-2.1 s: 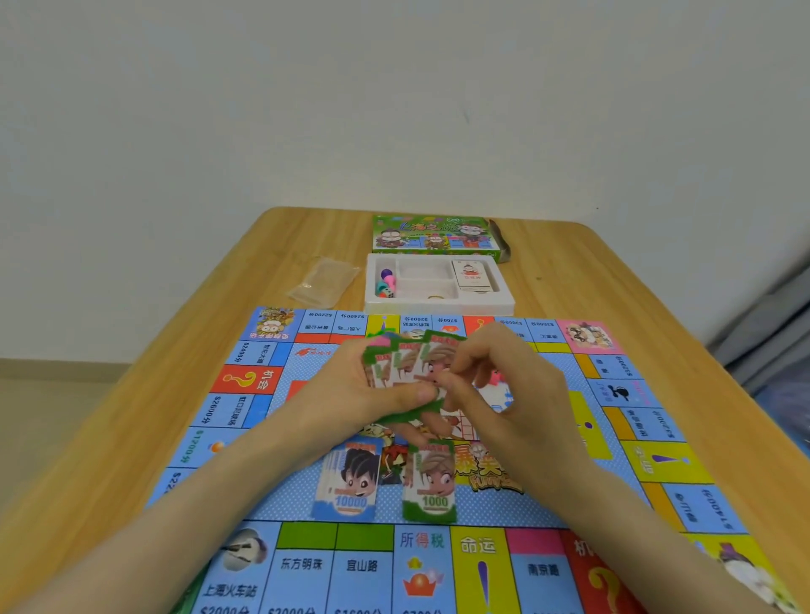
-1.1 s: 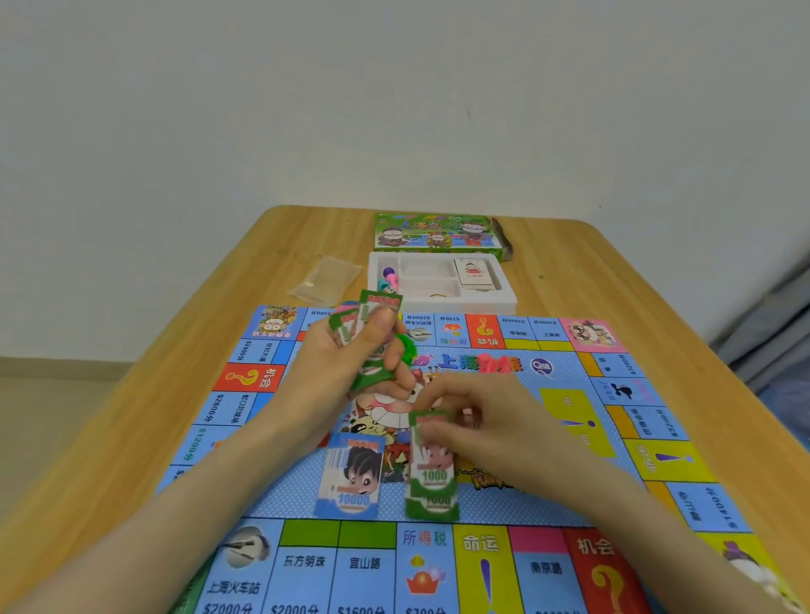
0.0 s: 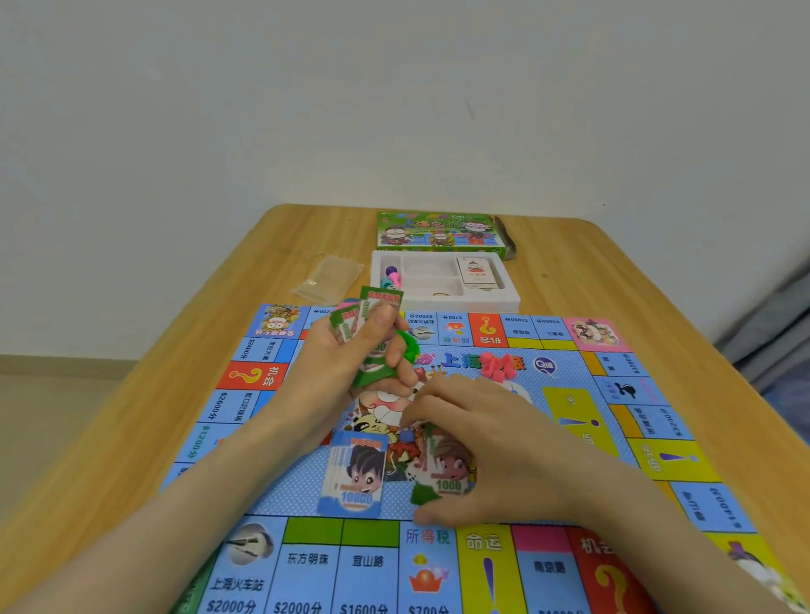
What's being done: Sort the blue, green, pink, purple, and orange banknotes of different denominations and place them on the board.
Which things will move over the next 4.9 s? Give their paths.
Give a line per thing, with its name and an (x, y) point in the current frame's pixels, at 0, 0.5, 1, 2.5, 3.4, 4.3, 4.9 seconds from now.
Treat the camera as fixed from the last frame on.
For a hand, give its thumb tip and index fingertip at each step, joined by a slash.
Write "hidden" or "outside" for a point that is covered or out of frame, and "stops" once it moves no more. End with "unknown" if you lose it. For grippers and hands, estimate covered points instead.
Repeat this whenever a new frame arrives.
bunch of mixed play banknotes: (370, 337) (370, 337) (382, 335) (376, 335) (378, 340) (404, 372) (371, 329)
green 1000 banknote: (445, 466) (435, 480) (433, 482) hidden hidden hidden hidden
green 1000 banknote: (377, 323) (378, 323) (393, 314) (432, 467) (434, 485) stops
green 1000 banknote: hidden hidden hidden (385, 335) (384, 336) (446, 371) (453, 397)
left hand: (393, 309)/(409, 328) (396, 311)/(409, 330) (412, 333)/(424, 317) (405, 331)/(412, 324) (396, 303)/(421, 324) (436, 370)/(455, 362) (390, 312)/(407, 310)
right hand: (404, 520)/(390, 426) (393, 539)/(385, 439) (431, 389)/(443, 395) (416, 431)/(408, 423) (445, 369)/(468, 404) (453, 355)/(459, 341) (453, 347)/(457, 389)

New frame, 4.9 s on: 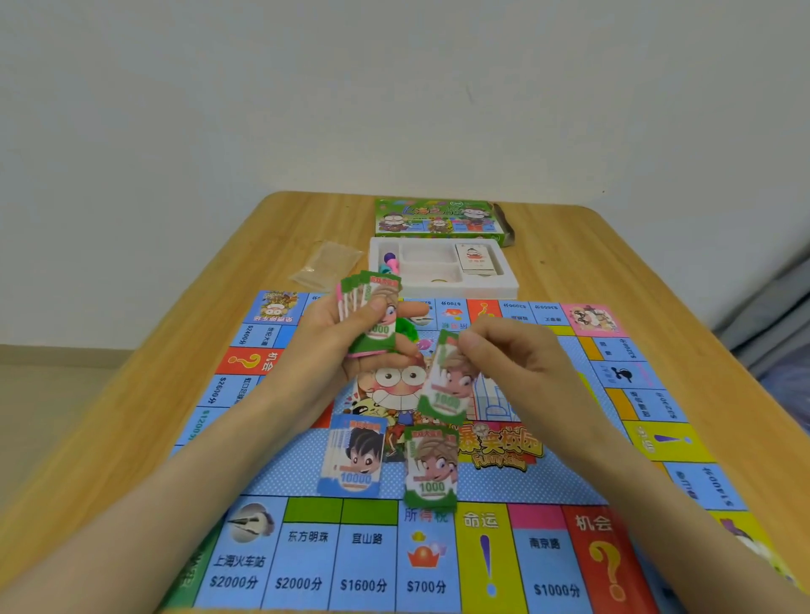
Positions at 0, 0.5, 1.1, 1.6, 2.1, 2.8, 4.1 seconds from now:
bunch of mixed play banknotes: (370, 314) (370, 313) (372, 315) (394, 343) (402, 351) (370, 315) (377, 322)
green 1000 banknote: (451, 379) (437, 440) (437, 464) (436, 464) (436, 464) hidden hidden
green 1000 banknote: (378, 313) (378, 313) (381, 316) (418, 353) (435, 352) (432, 434) (434, 464)
left hand: (388, 297)/(405, 294) (387, 296)/(404, 289) (390, 300)/(408, 294) (427, 354)/(436, 332) (428, 348)/(447, 347) (388, 292)/(408, 298) (399, 304)/(419, 310)
right hand: (452, 330)/(455, 372) (423, 401)/(425, 399) (411, 431)/(432, 425) (446, 347)/(429, 330) (444, 346)/(469, 322) (425, 390)/(416, 392) (419, 369)/(441, 379)

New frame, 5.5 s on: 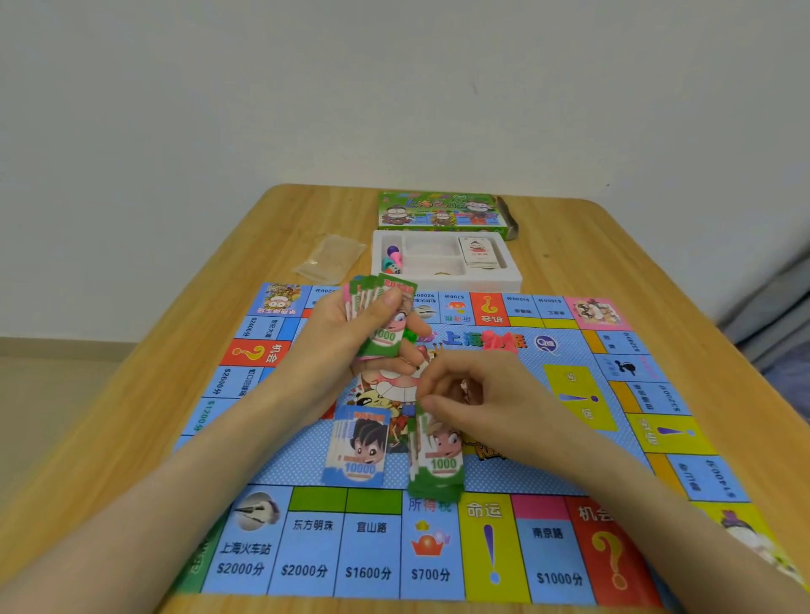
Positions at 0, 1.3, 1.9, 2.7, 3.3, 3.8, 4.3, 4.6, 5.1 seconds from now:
bunch of mixed play banknotes: (380, 315) (405, 352) (372, 316) (376, 318) (404, 330) (412, 353) (388, 323) (385, 320) (381, 318)
green 1000 banknote: (389, 315) (420, 363) (443, 410) (439, 454) (438, 454) (438, 454) (438, 454) hidden hidden
green 1000 banknote: hidden hidden (378, 316) (382, 319) (414, 329) (436, 362) (468, 364) (443, 436) (440, 442)
left hand: (404, 293)/(418, 311) (445, 356)/(462, 354) (399, 283)/(414, 302) (402, 286)/(419, 306) (429, 332)/(450, 313) (446, 367)/(454, 347) (417, 311)/(429, 314) (413, 302)/(427, 310) (406, 295)/(422, 307)
right hand: (420, 399)/(416, 404) (441, 344)/(442, 338) (437, 359)/(423, 366) (417, 419)/(423, 413) (457, 334)/(452, 338) (451, 337)/(455, 335) (478, 323)/(470, 314) (429, 385)/(419, 383) (422, 409)/(420, 402)

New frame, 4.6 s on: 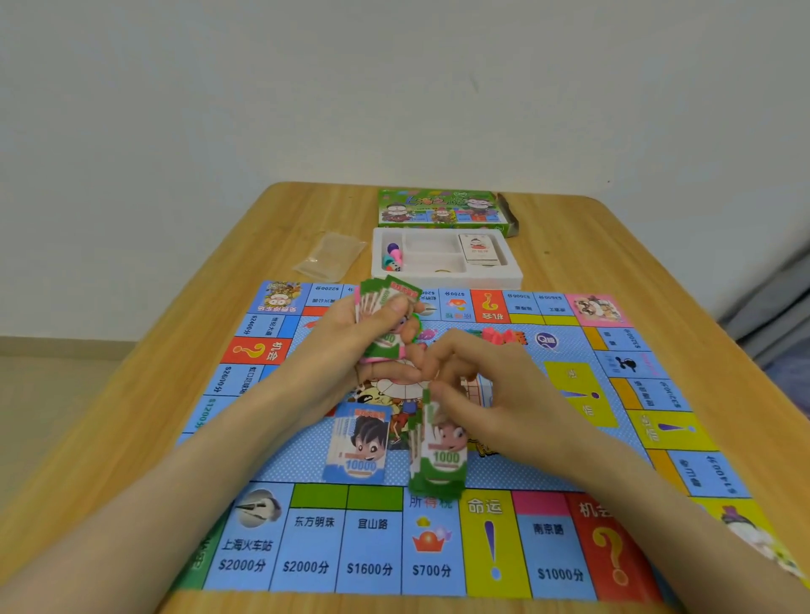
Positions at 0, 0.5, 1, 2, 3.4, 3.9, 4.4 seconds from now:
green 1000 banknote: (444, 433) (441, 439) (439, 441) (441, 450) hidden hidden hidden
green 1000 banknote: (396, 317) (391, 314) (385, 310) (390, 310) (438, 405) (440, 445) (440, 452)
right hand: (429, 382)/(420, 380) (423, 406)/(421, 399) (408, 443)/(416, 405) (443, 347)/(451, 379) (437, 354)/(409, 356) (419, 398)/(408, 404) (416, 398)/(414, 397)

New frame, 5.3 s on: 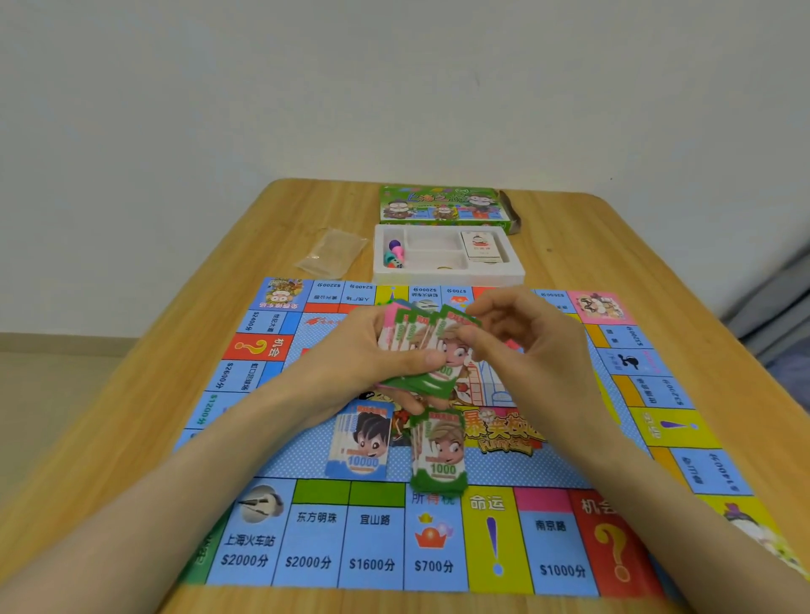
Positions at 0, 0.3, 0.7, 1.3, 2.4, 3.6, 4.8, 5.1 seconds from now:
bunch of mixed play banknotes: (415, 347) (412, 342) (375, 297) (377, 299) (415, 347) (393, 315) (378, 302) (378, 302)
green 1000 banknote: (447, 347) (453, 342) (458, 360) (445, 442) (453, 451) (453, 451) hidden hidden
green 1000 banknote: hidden hidden (396, 292) (398, 294) (444, 354) (482, 319) (448, 447) (447, 447)
green 1000 banknote: hidden hidden hidden hidden hidden (426, 311) (405, 296) (406, 296)
green 1000 banknote: hidden hidden hidden hidden hidden (387, 319) (368, 305) (368, 305)
left hand: (449, 361)/(455, 336) (443, 355)/(445, 332) (401, 292)/(406, 281) (404, 293)/(409, 279) (454, 366)/(455, 341) (421, 318)/(421, 308) (402, 295)/(405, 293) (404, 295)/(406, 290)
right hand: (448, 328)/(464, 314) (470, 314)/(474, 315) (462, 323)/(471, 321) (425, 392)/(429, 392) (443, 336)/(465, 316) (498, 293)/(498, 297) (448, 357)/(463, 392) (427, 392)/(433, 390)

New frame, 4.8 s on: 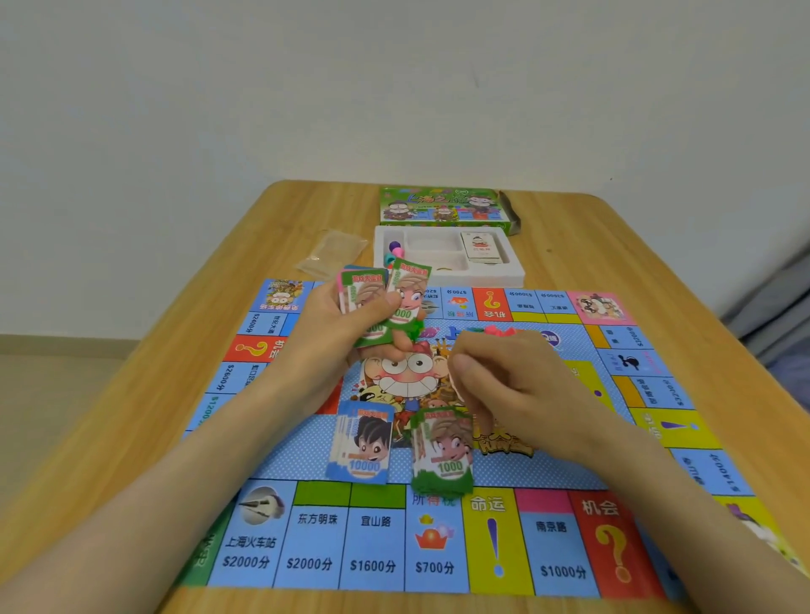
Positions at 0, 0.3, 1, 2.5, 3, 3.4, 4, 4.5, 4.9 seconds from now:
bunch of mixed play banknotes: (378, 304) (378, 304) (383, 307) (372, 312) (370, 312) (377, 308) (408, 331) (402, 326) (381, 311)
green 1000 banknote: (405, 297) (406, 297) (411, 301) (443, 433) (444, 442) (446, 444) (447, 445) (447, 445) hidden
green 1000 banknote: (368, 306) (368, 306) (372, 309) (373, 312) (371, 312) (380, 307) (435, 332) (455, 336) (447, 418)
left hand: (402, 296)/(405, 295) (404, 296)/(406, 292) (407, 300)/(410, 298) (402, 283)/(409, 304) (402, 281)/(409, 302) (412, 294)/(419, 290) (439, 349)/(449, 329) (429, 324)/(439, 320) (412, 309)/(416, 302)
right hand: (448, 359)/(464, 393) (427, 393)/(434, 391) (412, 477)/(409, 406) (415, 403)/(410, 396) (416, 484)/(397, 396) (417, 487)/(398, 400) (441, 336)/(459, 305) (472, 312)/(479, 312) (439, 364)/(424, 373)

